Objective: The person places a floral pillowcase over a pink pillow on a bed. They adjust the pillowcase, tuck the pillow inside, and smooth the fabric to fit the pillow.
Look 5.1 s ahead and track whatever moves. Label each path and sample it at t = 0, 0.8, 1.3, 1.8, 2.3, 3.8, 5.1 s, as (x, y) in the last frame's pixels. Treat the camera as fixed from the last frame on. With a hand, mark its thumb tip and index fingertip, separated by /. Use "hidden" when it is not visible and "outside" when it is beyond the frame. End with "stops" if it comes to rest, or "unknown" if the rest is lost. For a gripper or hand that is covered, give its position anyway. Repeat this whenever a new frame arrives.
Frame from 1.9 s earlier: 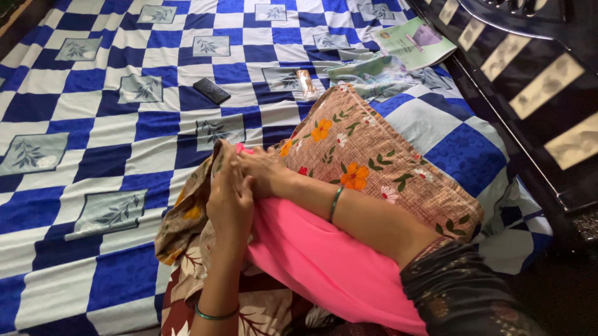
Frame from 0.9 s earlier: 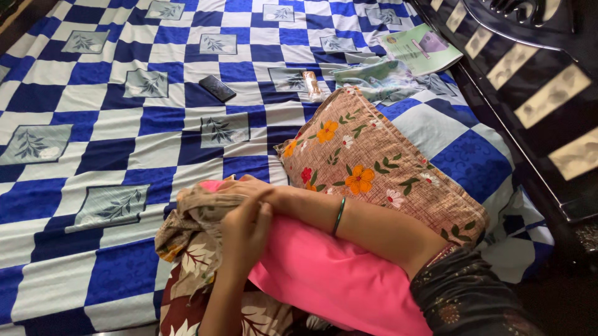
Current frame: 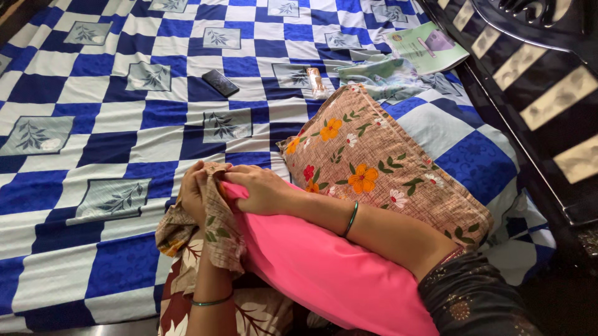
pink pillow: (327, 266) (334, 264) (332, 263) (342, 270) (348, 265) (332, 249) (335, 248)
brown floral pillowcase: (201, 222) (208, 217) (208, 216) (214, 209) (226, 207) (247, 168) (263, 178)
left hand: (201, 171)/(213, 166) (259, 202)/(213, 180) (237, 206)/(238, 205) (271, 222)/(246, 214) (272, 252)/(260, 258) (247, 215)/(238, 212) (261, 233)/(260, 224)
right hand: (237, 204)/(223, 176) (236, 164)/(227, 162) (246, 187)/(240, 176) (256, 186)/(254, 180) (284, 187)/(280, 178) (266, 186)/(263, 180) (316, 151)/(311, 150)

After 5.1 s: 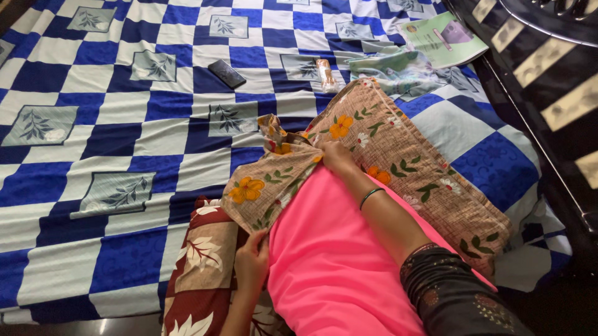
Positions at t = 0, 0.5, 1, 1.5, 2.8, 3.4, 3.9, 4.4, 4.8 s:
left hand: (265, 237)/(264, 227) (234, 185)/(231, 198) (220, 211)/(239, 203) (229, 201)/(237, 201) (243, 213)/(244, 201) (239, 198)/(238, 190) (241, 233)/(244, 223) (306, 183)/(286, 162) (308, 184)/(310, 180)
right hand: (324, 153)/(318, 151) (334, 148)/(332, 145) (334, 152)/(328, 150) (328, 151)/(321, 148) (260, 195)/(255, 190) (256, 197)/(260, 194) (277, 186)/(287, 178) (319, 160)/(319, 159) (325, 154)/(324, 151)

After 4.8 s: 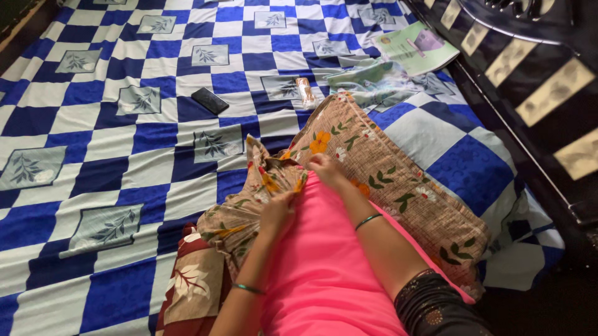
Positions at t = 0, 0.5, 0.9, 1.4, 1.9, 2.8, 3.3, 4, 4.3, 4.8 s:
pink pillow: (336, 263) (344, 258) (351, 258) (349, 260) (342, 265) (337, 267) (340, 265) (341, 265) (341, 266) (332, 268)
brown floral pillowcase: (252, 201) (248, 204) (253, 206) (252, 201) (254, 204) (261, 201) (270, 197) (274, 198) (272, 204) (275, 195)
left hand: (293, 199)/(296, 194) (293, 215)/(292, 209) (307, 208)/(292, 191) (310, 169)/(296, 151) (305, 187)/(307, 178) (310, 194)/(301, 172) (326, 205)/(327, 201) (315, 212)/(308, 219) (314, 235)/(308, 230) (233, 235)/(237, 240)
right hand: (311, 166)/(310, 163) (309, 170)/(303, 173) (311, 169)/(308, 164) (321, 148)/(315, 156) (312, 175)/(313, 167) (326, 184)/(327, 189) (314, 161)/(315, 158) (322, 165)/(325, 158) (328, 175)/(325, 173) (304, 181)/(309, 165)

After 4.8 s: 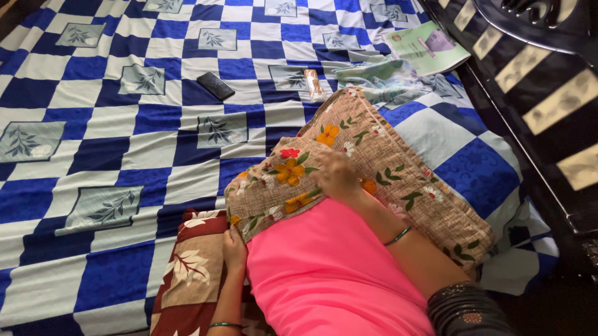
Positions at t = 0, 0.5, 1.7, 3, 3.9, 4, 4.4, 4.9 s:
brown floral pillowcase: (280, 187) (283, 169) (280, 177) (275, 187) (275, 191) (274, 192) (275, 188) (279, 188)
left hand: (234, 224)/(237, 229) (258, 203)/(254, 208) (224, 215)/(226, 218) (235, 214)/(237, 216) (243, 211)/(241, 211) (246, 212)/(241, 215) (253, 206)/(250, 206) (271, 222)/(267, 222)
right hand: (312, 175)/(317, 160) (256, 204)/(259, 205) (259, 229)/(256, 234) (264, 209)/(263, 195) (302, 175)/(299, 174) (305, 168)/(305, 172) (295, 183)/(296, 183) (329, 163)/(330, 164)

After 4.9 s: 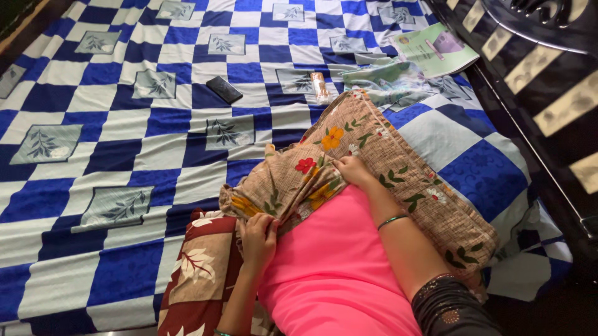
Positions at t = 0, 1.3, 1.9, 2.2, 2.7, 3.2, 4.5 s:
left hand: (276, 221)/(273, 221) (247, 223)/(227, 213) (272, 222)/(262, 232) (232, 220)/(222, 219) (232, 220)/(224, 213) (240, 241)/(243, 234) (293, 205)/(277, 188)
right hand: (335, 161)/(337, 163) (344, 152)/(340, 157) (328, 162)/(327, 161) (331, 163)/(332, 164) (337, 161)/(342, 165) (336, 157)/(333, 158) (333, 151)/(332, 152)

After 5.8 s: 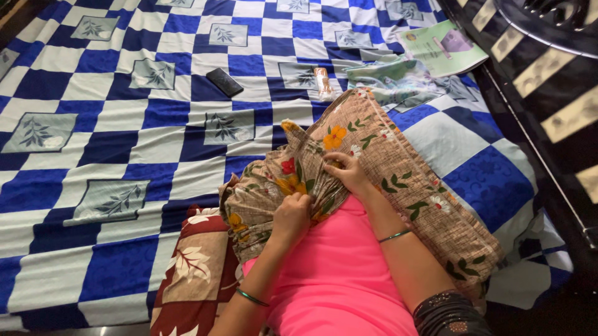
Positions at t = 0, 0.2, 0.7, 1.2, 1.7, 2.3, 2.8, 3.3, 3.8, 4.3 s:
left hand: (309, 203)/(310, 200) (308, 201)/(305, 200) (227, 217)/(226, 217) (234, 248)/(237, 243) (229, 217)/(229, 218) (232, 215)/(224, 208) (267, 211)/(263, 211) (230, 214)/(222, 214) (257, 234)/(234, 214) (265, 241)/(232, 230)
right hand: (326, 167)/(326, 162) (327, 165)/(326, 167) (326, 163)/(335, 177) (327, 164)/(329, 161) (334, 160)/(337, 168) (333, 158)/(333, 165) (326, 171)/(329, 158) (322, 167)/(325, 178) (336, 159)/(337, 164) (292, 204)/(295, 170)

